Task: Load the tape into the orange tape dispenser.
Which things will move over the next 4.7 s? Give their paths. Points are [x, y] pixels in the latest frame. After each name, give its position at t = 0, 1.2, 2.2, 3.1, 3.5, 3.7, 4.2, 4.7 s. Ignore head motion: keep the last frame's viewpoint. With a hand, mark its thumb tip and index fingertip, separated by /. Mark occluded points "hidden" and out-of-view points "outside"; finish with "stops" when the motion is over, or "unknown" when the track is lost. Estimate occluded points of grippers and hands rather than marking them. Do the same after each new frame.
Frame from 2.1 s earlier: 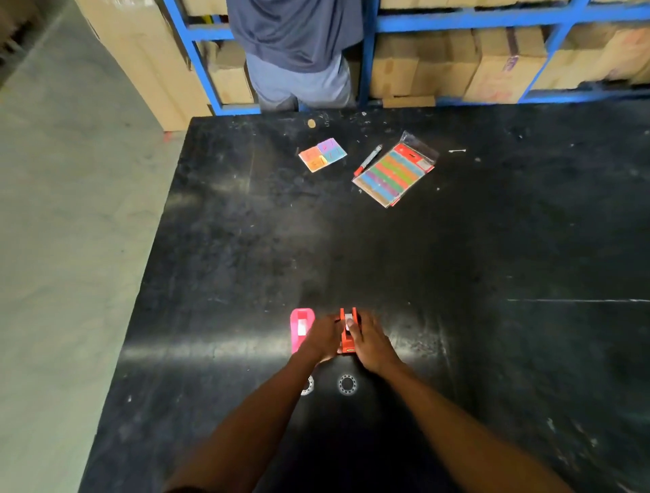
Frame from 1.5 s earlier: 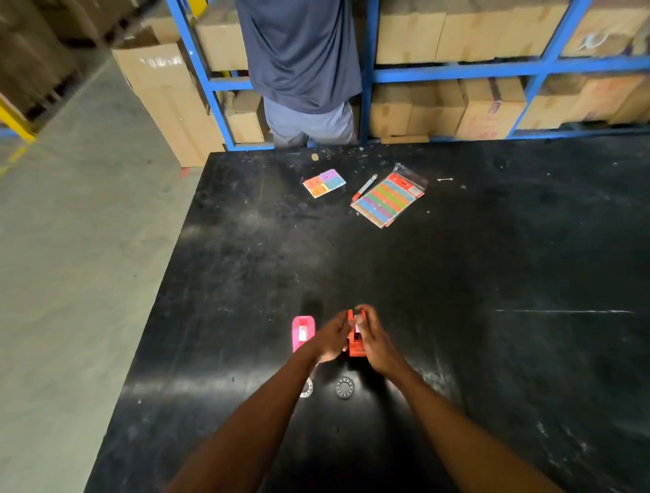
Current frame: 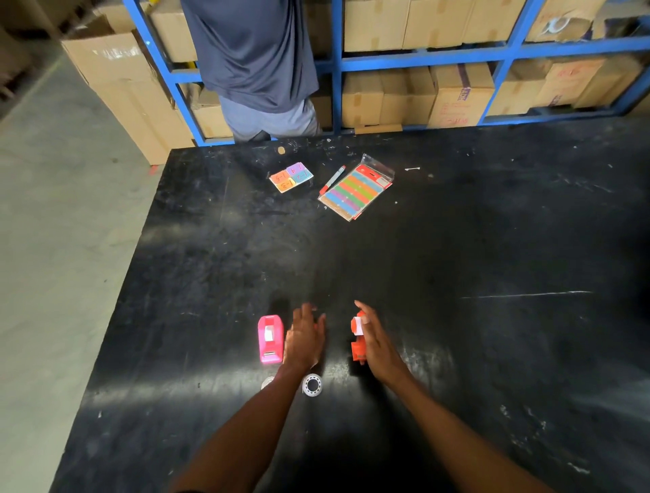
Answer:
orange tape dispenser body: [360, 340] [394, 370] [357, 391] [354, 369] [355, 351] [358, 345] [362, 345] [358, 355]
orange dispenser side piece: hidden [309, 340] [309, 340] [308, 335] [306, 321] [304, 321] [335, 338] [343, 347]
clear tape roll: [312, 384] [312, 384] [336, 383] [348, 349] [353, 334] [356, 329] [360, 329] [356, 335]
white empty tape core: [357, 325] [354, 378] hidden [349, 381] stops
left hand: [325, 317]/[319, 315] [353, 385]/[353, 375] [348, 396]/[334, 369] [320, 344]/[319, 345] [322, 332]/[309, 320] [314, 329]/[309, 316] [343, 341]/[333, 313] [354, 352]/[349, 327]
right hand: [362, 315]/[354, 302] [394, 347]/[388, 329] [351, 372]/[348, 352] [359, 348]/[348, 336] [360, 329]/[351, 320] [365, 325]/[357, 314] [370, 324]/[359, 312] [363, 331]/[354, 316]

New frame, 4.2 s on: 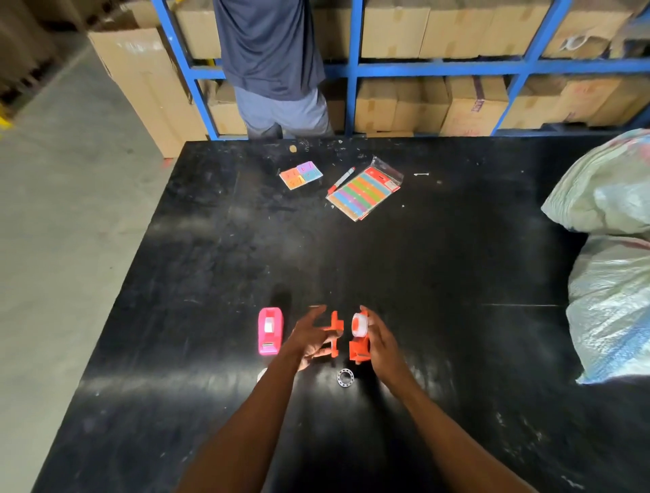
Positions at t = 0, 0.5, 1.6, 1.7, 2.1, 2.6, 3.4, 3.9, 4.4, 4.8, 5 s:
orange tape dispenser body: [361, 341] [355, 342] [313, 337] [306, 342] [287, 330] [290, 334] [283, 313] [292, 314] [315, 331] stops
orange dispenser side piece: [334, 333] [341, 339] [305, 332] [298, 336] [280, 321] [283, 326] [277, 307] [286, 309] [310, 328] stops
clear tape roll: [360, 325] [354, 329] [311, 325] [301, 329] [282, 319] [287, 322] [279, 307] [290, 304] [314, 320] stops
left hand: [342, 336]/[333, 308] [352, 346]/[349, 321] [300, 339]/[302, 322] [292, 339]/[312, 339] [271, 319]/[293, 321] [275, 327]/[289, 312] [266, 310]/[284, 308] [275, 312]/[282, 304] [309, 325]/[315, 320] [309, 324]/[307, 318] [307, 324]/[309, 319]
right hand: [369, 321]/[360, 309] [362, 326]/[354, 311] [322, 321]/[313, 308] [310, 321]/[307, 309] [277, 327]/[277, 305] [286, 309]/[286, 308] [276, 353]/[279, 353] [308, 326]/[302, 316] [316, 327]/[306, 325] [316, 325]/[308, 322] [323, 330]/[313, 318]

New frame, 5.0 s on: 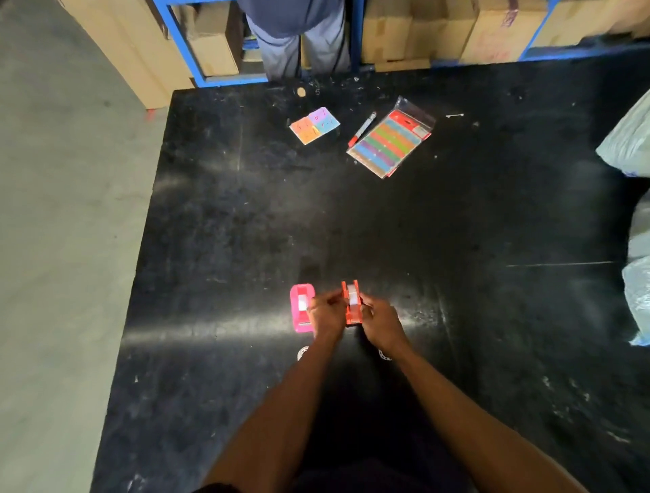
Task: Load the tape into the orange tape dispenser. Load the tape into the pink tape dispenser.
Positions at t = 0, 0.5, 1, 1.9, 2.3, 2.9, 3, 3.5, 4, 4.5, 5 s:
orange tape dispenser body: [352, 305] [354, 304] [353, 303] [357, 293] stops
orange dispenser side piece: [345, 303] [348, 302] [347, 301] [350, 291] stops
clear tape roll: [304, 354] [304, 354] [304, 354] [304, 354] [304, 354] [304, 354] [304, 354] [304, 354] [304, 354] [292, 346] [296, 342]
white empty tape core: [303, 303] [303, 303] [303, 303] [303, 300] [304, 302] [302, 314] [302, 320] [327, 352] [329, 358] stops
small clear tape spindle: hidden hidden hidden hidden hidden [294, 315] [294, 321] [282, 338] [273, 339] [269, 342] [283, 345]
left hand: [344, 301]/[345, 295] [344, 303]/[347, 297] [343, 319]/[353, 313] [302, 336]/[296, 282] [301, 336]/[291, 277] [294, 317]/[299, 309] [293, 324]/[297, 317] [278, 341]/[283, 335] [266, 340]/[273, 335] [264, 342]/[271, 338] [280, 350]/[288, 343]
right hand: [363, 308]/[350, 295] [362, 308]/[353, 298] [363, 308]/[356, 308] [307, 310]/[306, 297] [306, 310]/[303, 300] [310, 320]/[307, 312] [309, 329]/[306, 326] [330, 360]/[331, 347] [326, 371]/[331, 343] [285, 360]/[288, 345] [290, 361]/[289, 341]

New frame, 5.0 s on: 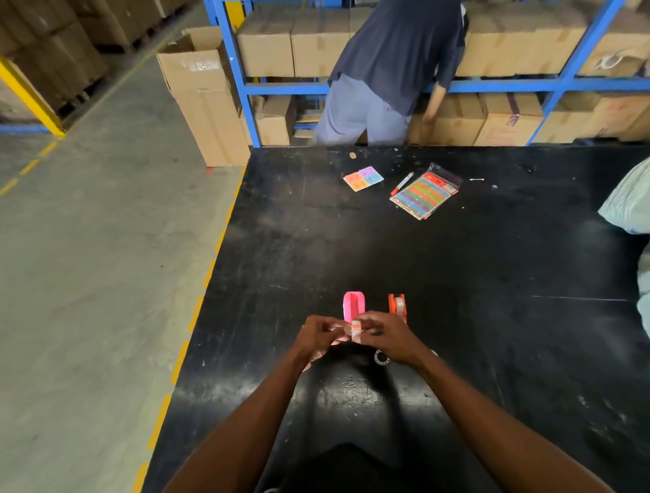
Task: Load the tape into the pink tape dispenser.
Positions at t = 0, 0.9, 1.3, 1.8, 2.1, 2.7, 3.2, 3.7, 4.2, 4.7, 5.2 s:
clear tape roll: [356, 330] [355, 318] [358, 307] stops
left hand: [346, 332]/[351, 330] [349, 320]/[350, 321] [358, 339]/[345, 291] [356, 328]/[349, 288] [356, 327]/[348, 287] [357, 327]/[349, 287] [356, 328]/[349, 287] [358, 329]/[350, 287] [357, 329]/[349, 288] [355, 337]/[348, 285] [368, 363]/[380, 343]
right hand: [356, 339]/[354, 324] [353, 327]/[353, 313] [356, 309]/[356, 298] [357, 307]/[355, 302] [357, 303]/[354, 294] [357, 300]/[356, 300] [359, 300]/[359, 302] [361, 323]/[361, 328] [359, 329]/[361, 333] [362, 338]/[354, 330] [428, 368]/[427, 358]

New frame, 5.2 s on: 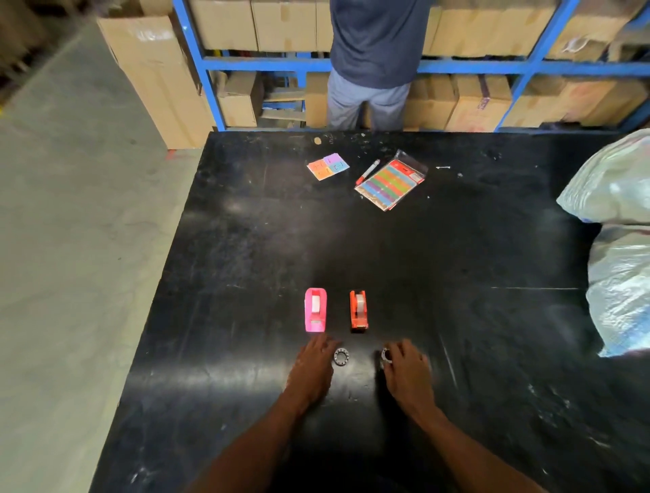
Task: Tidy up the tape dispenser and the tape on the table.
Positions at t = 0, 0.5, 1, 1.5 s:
white empty tape core: [387, 356] [389, 374] [315, 346] [279, 303]
white empty tape core: [340, 357] [343, 370] [271, 333] [253, 304]
left hand: [326, 366]/[339, 344] [341, 372]/[346, 367] [272, 340]/[277, 327] [254, 311]/[254, 297]
right hand: [387, 367]/[387, 357] [391, 380]/[385, 369] [313, 353]/[314, 347] [283, 312]/[284, 298]

